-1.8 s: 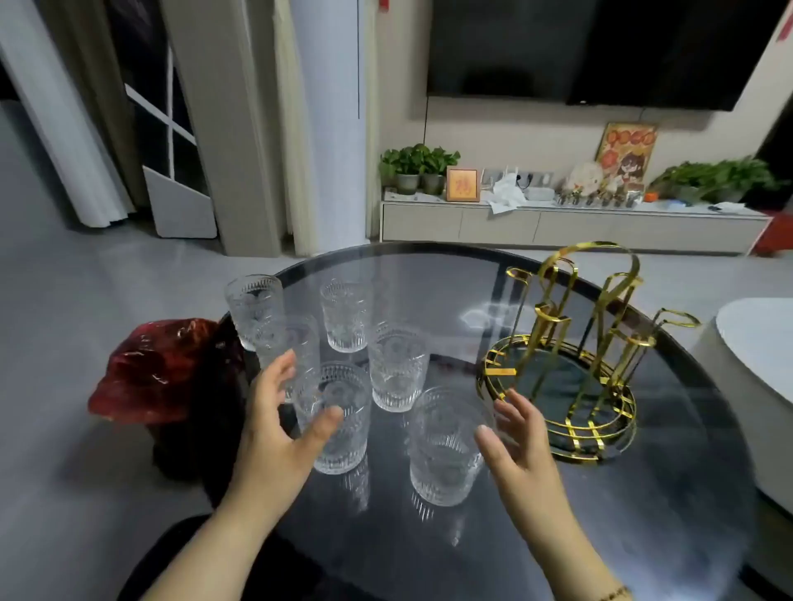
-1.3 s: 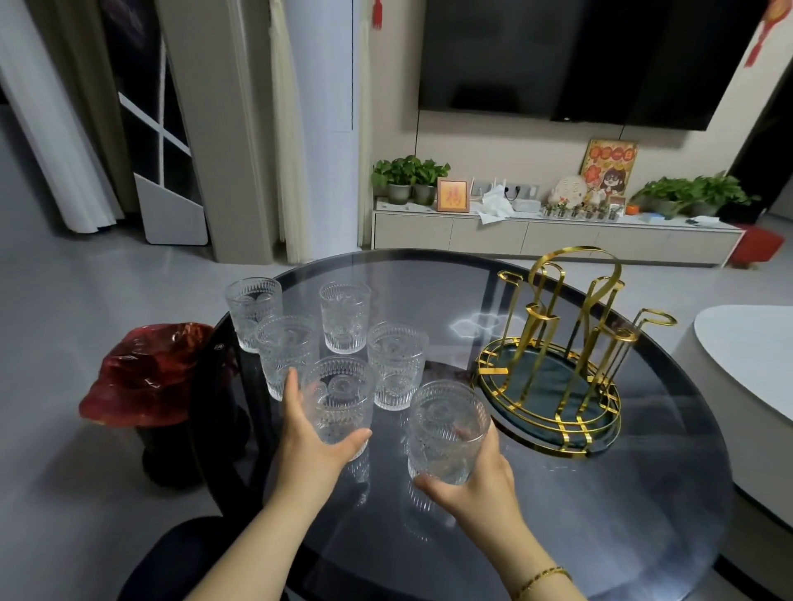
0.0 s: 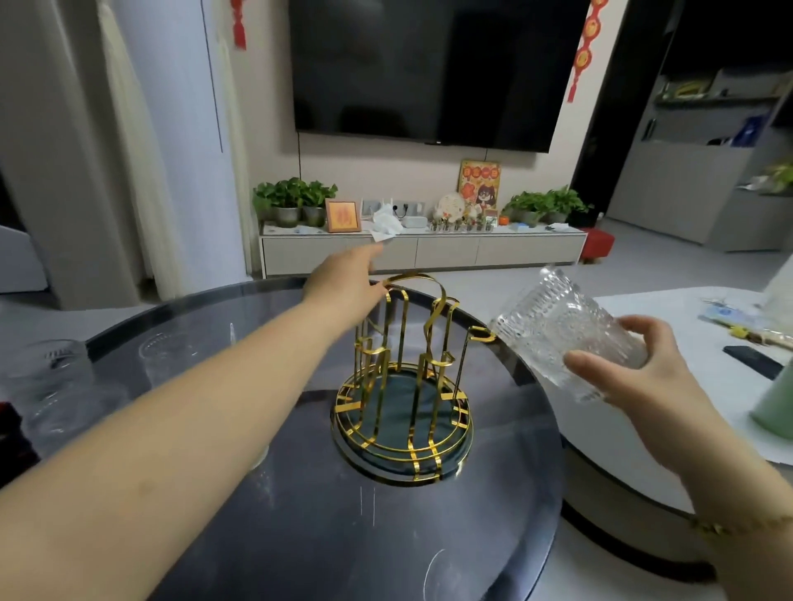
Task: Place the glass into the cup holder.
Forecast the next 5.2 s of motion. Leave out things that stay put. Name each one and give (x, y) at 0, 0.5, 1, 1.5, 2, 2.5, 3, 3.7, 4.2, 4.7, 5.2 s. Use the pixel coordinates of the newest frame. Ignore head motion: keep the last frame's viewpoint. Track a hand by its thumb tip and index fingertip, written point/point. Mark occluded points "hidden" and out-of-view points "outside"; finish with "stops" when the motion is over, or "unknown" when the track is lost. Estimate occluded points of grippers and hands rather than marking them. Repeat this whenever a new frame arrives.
clear patterned drinking glass: (567, 335) (522, 244) (414, 253) (383, 305) (386, 330) stops
clear patterned drinking glass: hidden (129, 463) (129, 463) (129, 463) (129, 463) (129, 463) (129, 463) (129, 463) (164, 483) (181, 391) (240, 317)
left hand: (382, 281)/(379, 236) (379, 288)/(391, 278) (353, 295)/(378, 273) (351, 299)/(377, 273) (354, 306)/(370, 281) (351, 305)/(368, 279) (352, 308)/(372, 270) (160, 558)/(67, 483) (201, 524)/(116, 469) (206, 414)/(139, 360) (233, 346)/(240, 278)
right hand: (560, 354)/(602, 316) (511, 245)/(554, 210) (407, 257)/(419, 205) (372, 307)/(361, 263) (381, 332)/(366, 287) (380, 335)/(368, 292) (385, 276)/(389, 263) (217, 470)/(219, 435) (250, 418)/(253, 390) (375, 286)/(376, 272) (390, 322)/(376, 279)

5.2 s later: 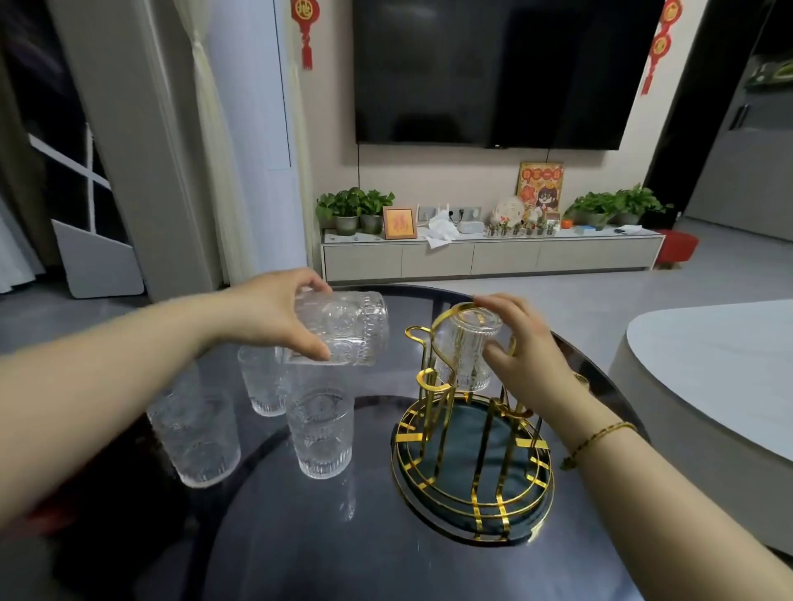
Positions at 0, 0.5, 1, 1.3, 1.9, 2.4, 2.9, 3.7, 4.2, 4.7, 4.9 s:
clear patterned drinking glass: (335, 328) (394, 307) (412, 339) (414, 355) (414, 363) stops
clear patterned drinking glass: (321, 432) (321, 432) (321, 432) (321, 432) (321, 432) (321, 432) (321, 432) (321, 432) (320, 421) (305, 399) (347, 372)
left hand: (332, 356)/(335, 291) (378, 320)/(418, 270) (415, 349)/(450, 301) (414, 365)/(448, 307) (419, 373)/(446, 322) (428, 361)/(442, 307) (428, 359)/(438, 290) (271, 518)/(253, 484) (267, 545)/(250, 519) (265, 532)/(253, 508) (318, 509)/(308, 487)
right hand: (480, 337)/(466, 293) (485, 338)/(470, 291) (483, 338)/(468, 291) (483, 341)/(469, 293) (482, 342)/(469, 292) (482, 340)/(470, 291) (482, 340)/(470, 290) (325, 482)/(326, 448) (286, 460)/(351, 412) (277, 448)/(326, 395) (322, 433)/(374, 362)

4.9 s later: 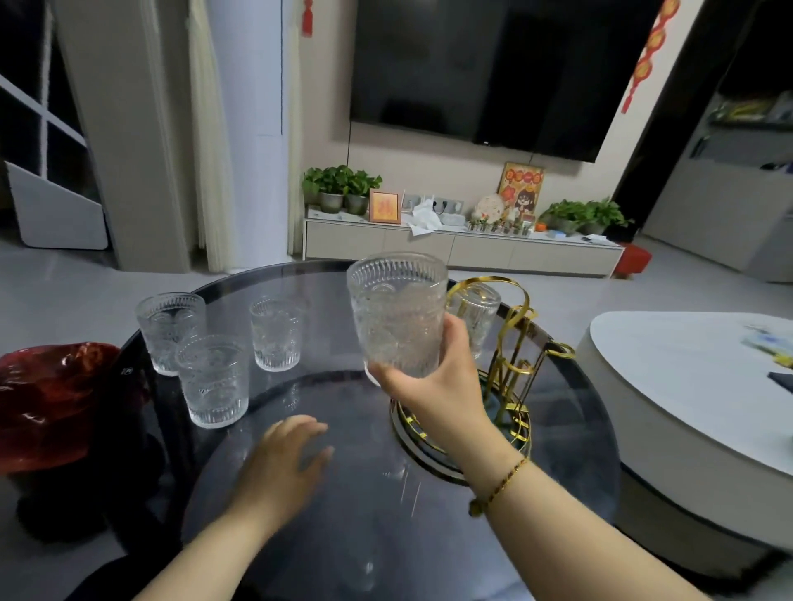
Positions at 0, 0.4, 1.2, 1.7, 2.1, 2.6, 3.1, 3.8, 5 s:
clear patterned drinking glass: (399, 315) (593, 269) (573, 287) (531, 316) (521, 331) stops
clear patterned drinking glass: (214, 380) (214, 380) (214, 380) (214, 380) (214, 380) (214, 380) (214, 380) (214, 380) (241, 369)
left hand: (332, 448)/(320, 431) (427, 445)/(416, 396) (433, 452)/(417, 393) (428, 447)/(418, 394) (428, 450)/(417, 392) (431, 448)/(419, 395) (430, 449)/(419, 395) (274, 480)/(262, 474) (204, 487)/(203, 482)
right hand: (364, 370)/(414, 313) (566, 313)/(611, 259) (564, 288)/(568, 236) (523, 319)/(526, 277) (513, 337)/(511, 292) (509, 339)/(508, 292) (523, 332)/(522, 279) (361, 325)/(357, 317) (203, 405)/(254, 351)

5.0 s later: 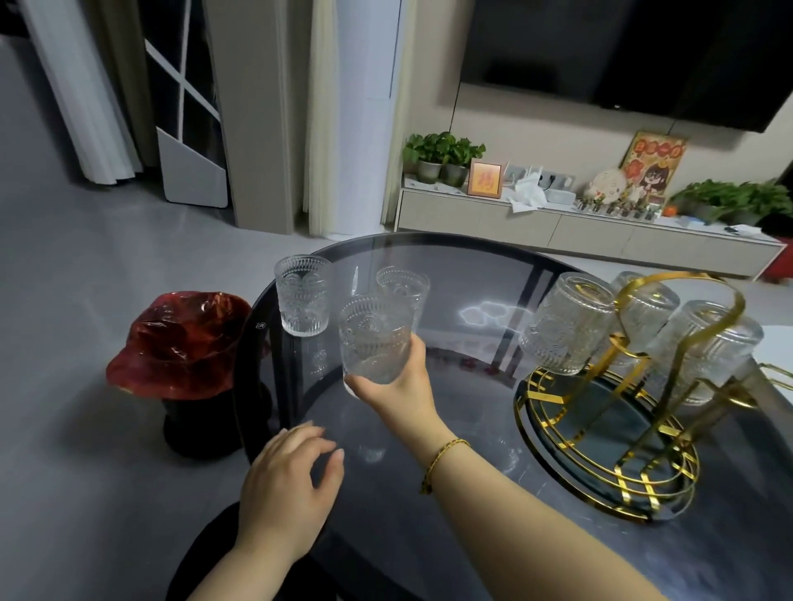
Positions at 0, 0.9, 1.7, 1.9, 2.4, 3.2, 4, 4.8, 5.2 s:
clear patterned drinking glass: (374, 343) outside outside outside (754, 404) (743, 412) (748, 429) stops
clear patterned drinking glass: (404, 295) (404, 295) (404, 295) (404, 295) (404, 295) (404, 295) (404, 295) (401, 304) (436, 306)
left hand: (335, 456)/(333, 450) (588, 499)/(545, 408) (594, 509)/(563, 414) (592, 507)/(559, 414) (594, 507)/(564, 414) (598, 502)/(565, 415) (382, 431)/(373, 416) (383, 451)/(376, 424) (379, 433)/(372, 415)
right hand: (341, 376)/(386, 326) outside outside outside (752, 408)/(746, 328) (741, 408)/(742, 330) (438, 359)/(443, 341) (377, 324)/(414, 299) (409, 334)/(446, 297)

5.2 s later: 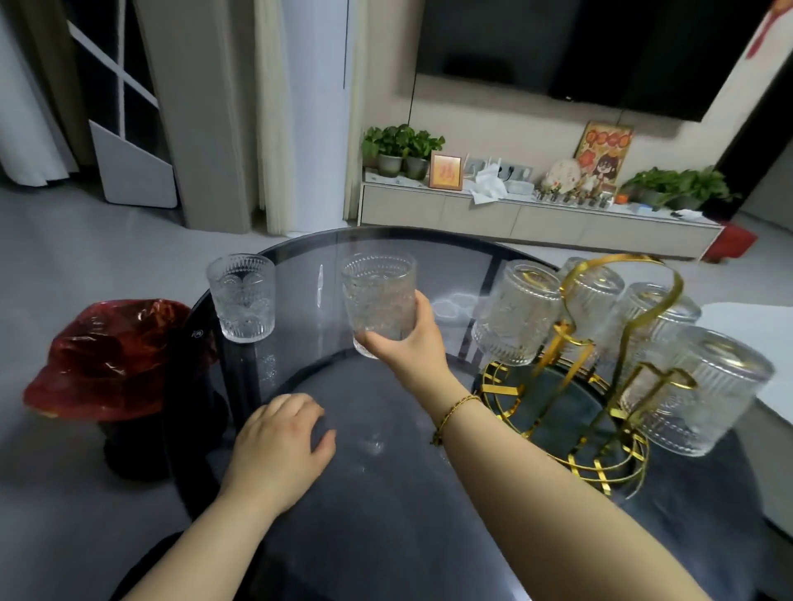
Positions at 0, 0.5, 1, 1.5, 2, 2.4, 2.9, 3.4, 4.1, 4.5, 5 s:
clear patterned drinking glass: (379, 302) (642, 366) outside (686, 357) (634, 399) (631, 410) (628, 418) stops
left hand: (327, 443)/(319, 424) (435, 439)/(432, 389) (503, 463)/(501, 398) (526, 497)/(502, 402) (507, 468)/(501, 399) (507, 466)/(503, 400) (510, 468)/(504, 399) (511, 475)/(503, 403) (438, 439)/(429, 392) (272, 402)/(256, 373) (264, 432)/(251, 403)
right hand: (352, 334)/(393, 292) (651, 448)/(674, 320) outside (696, 375)/(668, 272) (637, 415)/(616, 317) (635, 416)/(611, 324) (632, 428)/(610, 319) (639, 435)/(625, 326) (620, 345)/(616, 291) (326, 356)/(342, 309) (216, 304)/(284, 251)

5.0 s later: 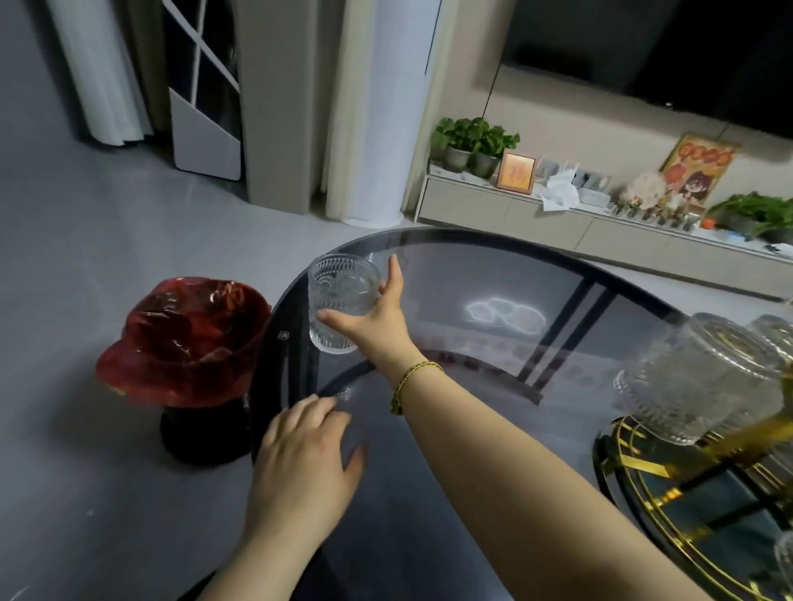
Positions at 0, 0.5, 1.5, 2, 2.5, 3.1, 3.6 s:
clear patterned drinking glass: (342, 302) (369, 295) (596, 352) outside (786, 414) (756, 439) (739, 472)
left hand: (355, 469)/(343, 432) (364, 450)/(335, 388) (634, 455)/(595, 329) outside outside outside outside
right hand: (317, 313)/(390, 257) (342, 297)/(405, 250) outside outside outside outside outside

